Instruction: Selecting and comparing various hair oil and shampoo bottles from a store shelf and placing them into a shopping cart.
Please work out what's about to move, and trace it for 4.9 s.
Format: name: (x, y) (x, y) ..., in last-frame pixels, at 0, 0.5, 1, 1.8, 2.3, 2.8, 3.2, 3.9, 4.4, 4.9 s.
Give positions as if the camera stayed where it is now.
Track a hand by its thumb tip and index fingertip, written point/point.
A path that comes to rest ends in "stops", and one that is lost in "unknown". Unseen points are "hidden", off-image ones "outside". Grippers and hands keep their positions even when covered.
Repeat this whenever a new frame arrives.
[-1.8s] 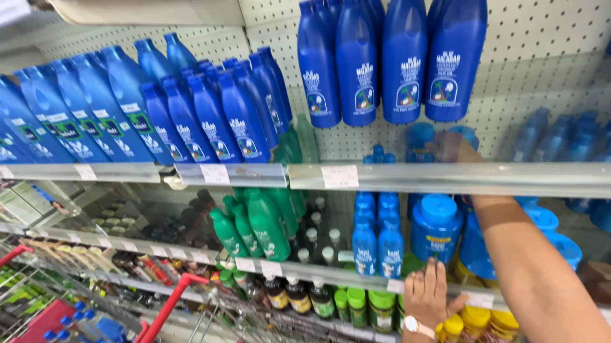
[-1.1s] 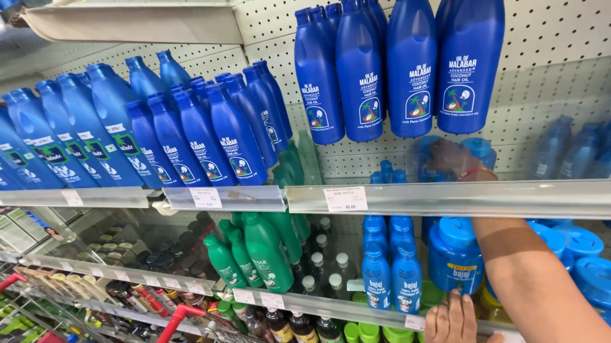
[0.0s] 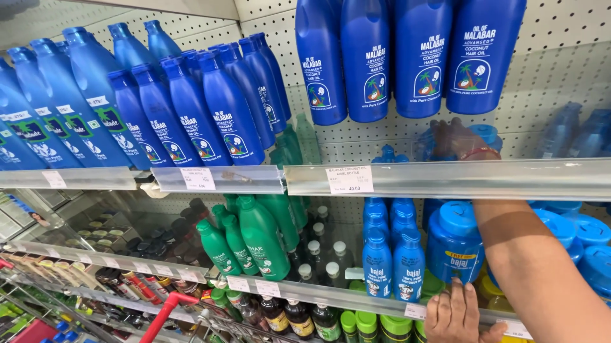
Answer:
light blue coconut oil jar: (429, 145) (430, 150) (439, 159) (436, 164) (443, 175) (443, 175) (443, 175) hidden hidden hidden
empty wire shopping cart with red trim: (220, 326) (220, 326) (220, 326) (220, 326) (220, 326) (220, 326) (220, 326) (220, 326) outside outside
left hand: (503, 322)/(465, 284) (503, 331)/(464, 289) (500, 324)/(463, 285) (496, 319)/(463, 285) (494, 324)/(466, 290) (499, 323)/(474, 292) (499, 326)/(477, 300) outside outside outside
right hand: (436, 152)/(434, 127) (437, 154)/(434, 132) (433, 160)/(432, 143) (434, 175)/(433, 156) (476, 176)/(472, 158) (505, 252)/(506, 217) (500, 246)/(506, 215) outside outside outside

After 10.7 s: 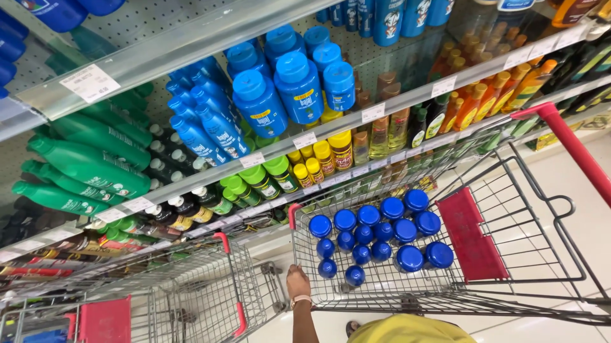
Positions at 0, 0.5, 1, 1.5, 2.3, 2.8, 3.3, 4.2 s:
wire shopping cart with dark blue jars and bottles: (425, 238) (413, 241) (414, 234) (394, 243) (349, 235) stops
dark blue Malabar hair oil bottle: (327, 269) (327, 269) (327, 269) (327, 269) (324, 290) (326, 269) (330, 261) (323, 216)
dark blue Malabar hair oil bottle: (354, 276) (354, 276) (354, 276) (354, 276) (346, 275) (353, 274) (347, 279) (330, 293)
left hand: (300, 266)/(299, 270) (302, 270)/(298, 272) (315, 286)/(311, 268) (327, 281)/(323, 271) (332, 286)/(319, 276) (329, 269)/(329, 268) (329, 256)/(320, 254) (325, 259)/(307, 207)

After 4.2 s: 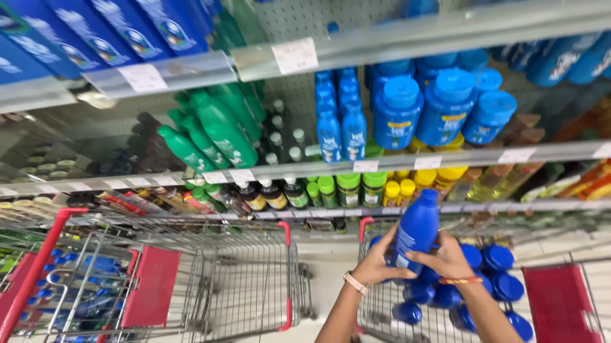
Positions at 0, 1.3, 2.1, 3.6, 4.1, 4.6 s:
dark blue Malabar hair oil bottle: (416, 233) outside outside outside outside outside
left hand: (412, 276)/(400, 219) (336, 11)/outside outside outside outside outside
right hand: (411, 255)/(418, 230) outside outside outside outside outside

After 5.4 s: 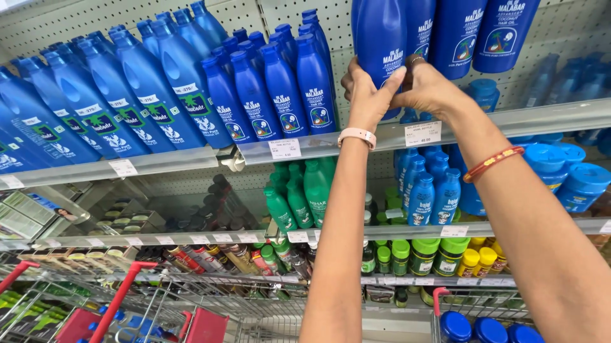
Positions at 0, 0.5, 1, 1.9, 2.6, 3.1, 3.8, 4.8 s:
wire shopping cart with dark blue jars and bottles: (487, 314) (487, 314) (487, 314) (487, 314) (487, 314) outside outside outside
dark blue Malabar hair oil bottle: (382, 48) (377, 37) (379, 38) (380, 69) stops
left hand: (405, 71)/(354, 52) (394, 77)/(369, 65) (392, 81)/(355, 71) (388, 73)/(351, 64) (486, 228)/(486, 212) outside outside outside
right hand: (385, 104)/(394, 62) (386, 98)/(405, 68) (389, 101)/(403, 70) (400, 102)/(423, 63) (550, 272)/(561, 265) outside outside outside

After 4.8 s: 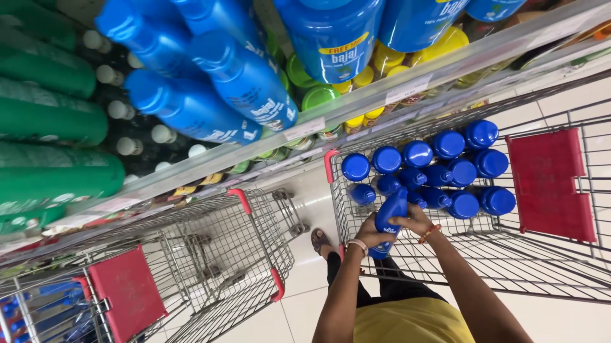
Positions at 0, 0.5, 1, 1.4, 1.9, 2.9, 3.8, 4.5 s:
dark blue Malabar hair oil bottle: (389, 222) (372, 242) outside hidden hidden hidden hidden hidden
left hand: (396, 239)/(389, 216) (393, 233)/(367, 212) (325, 276)/(295, 233) unknown
right hand: (390, 221)/(390, 210) (383, 211)/(385, 192) (327, 272)/(332, 197) unknown

